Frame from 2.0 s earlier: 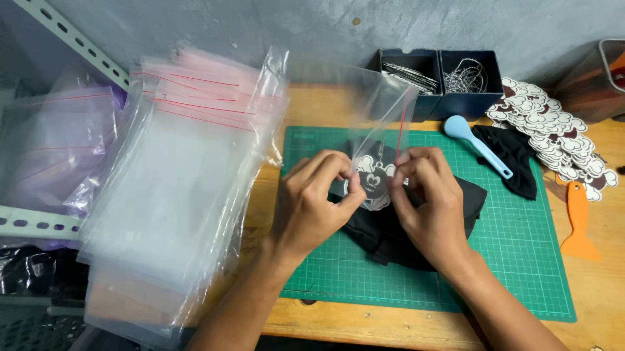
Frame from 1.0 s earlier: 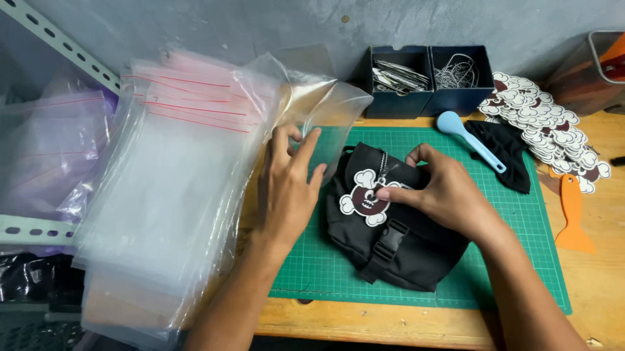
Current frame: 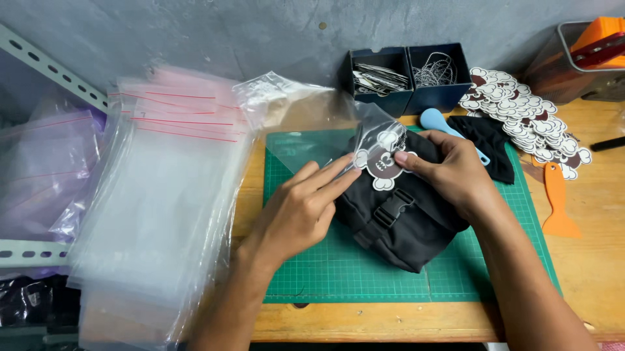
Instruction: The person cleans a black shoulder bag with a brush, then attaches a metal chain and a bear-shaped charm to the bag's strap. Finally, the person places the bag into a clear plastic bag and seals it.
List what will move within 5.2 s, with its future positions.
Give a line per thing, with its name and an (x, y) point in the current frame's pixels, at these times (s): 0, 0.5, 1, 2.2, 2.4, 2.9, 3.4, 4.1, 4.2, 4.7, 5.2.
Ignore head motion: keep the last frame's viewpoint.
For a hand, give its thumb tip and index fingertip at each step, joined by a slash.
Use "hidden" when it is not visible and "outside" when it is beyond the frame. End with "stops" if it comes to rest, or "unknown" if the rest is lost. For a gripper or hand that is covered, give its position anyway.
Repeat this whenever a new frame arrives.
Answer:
clear plastic zip bag: (312, 122) (307, 124) (326, 124) (263, 131) (265, 128) (274, 128) (274, 127) (303, 132) (305, 134) (314, 145) (319, 158)
black shoulder bag with charm: (400, 200) (386, 199) (391, 193) (370, 161) (364, 166) (366, 171) (351, 163) (351, 158) (349, 158) (335, 160) (332, 173)
left hand: (323, 192)/(366, 169) (337, 198)/(368, 173) (333, 201)/(369, 178) (326, 197)/(334, 143) (327, 191)/(333, 132) (333, 201)/(358, 156) (335, 194)/(354, 144) (351, 198)/(382, 159) (352, 197)/(377, 156) (374, 190)/(391, 180) (361, 182)/(378, 175)
right hand: (393, 158)/(398, 148) (381, 171)/(392, 129) (401, 153)/(412, 142) (378, 179)/(382, 156) (401, 187)/(394, 183) (378, 152)/(374, 153) (375, 178)/(370, 146) (376, 154)/(358, 156) (377, 154)/(360, 160) (364, 171)/(361, 177) (375, 185)/(374, 200)

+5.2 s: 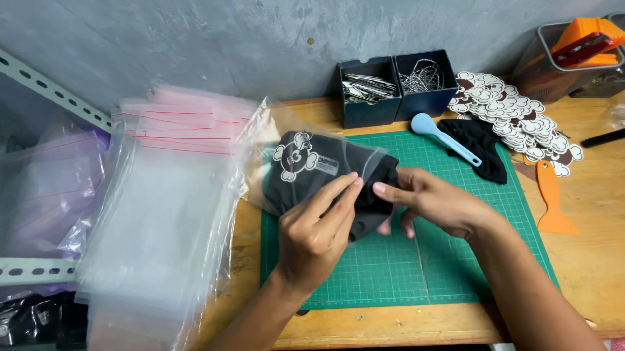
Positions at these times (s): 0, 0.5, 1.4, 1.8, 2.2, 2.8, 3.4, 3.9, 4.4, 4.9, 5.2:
clear plastic zip bag: (311, 168) (315, 193) (319, 194) (319, 197) (319, 197) (323, 195) (321, 195) (323, 194) (325, 197) (329, 200) (329, 200)
black shoulder bag with charm: (327, 181) (304, 195) stops
black sticker with white lettering: hidden hidden hidden (365, 68) (382, 68) (387, 173) (358, 171) (339, 180) (346, 184) (346, 184) hidden
left hand: (351, 188)/(366, 181) (413, 240)/(406, 219) (365, 202)/(328, 155) (366, 208)/(333, 156) (367, 207)/(333, 158) (361, 195)/(332, 155) (339, 180)/(331, 182) (359, 194)/(353, 163) (402, 236)/(389, 200) (377, 217)/(371, 179) (370, 214)/(369, 176)
right hand: (368, 191)/(368, 206) (347, 193)/(362, 202) (389, 76)/(386, 69) (400, 64)/(401, 72) (415, 42)/(415, 48) (406, 168)/(404, 168) (389, 171)/(381, 168) (373, 175)/(367, 167) (392, 149)/(397, 130) (396, 149)/(394, 158) (397, 162)/(396, 167)

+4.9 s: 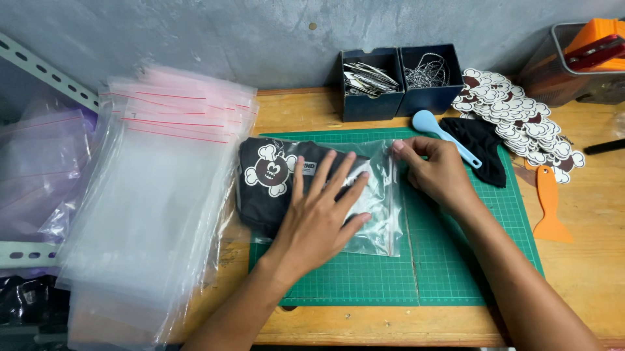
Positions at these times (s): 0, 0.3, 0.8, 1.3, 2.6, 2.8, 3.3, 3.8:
black shoulder bag with charm: (299, 188) (299, 188) (299, 188) (299, 188) (299, 188) (299, 188) (300, 196) (305, 200)
left hand: (370, 216)/(367, 176) (364, 212)/(364, 172) (364, 207)/(361, 170) (363, 200)/(354, 161) (367, 183)/(356, 146) (378, 142)/(381, 131) (382, 141)/(385, 137) (379, 132)/(381, 130)
right hand: (394, 145)/(391, 154) (394, 158)/(393, 163) (395, 170)/(394, 180) (397, 175)/(396, 192) (388, 160)/(387, 158) (385, 148)/(383, 147) (390, 147)/(387, 152) (403, 183)/(403, 191)

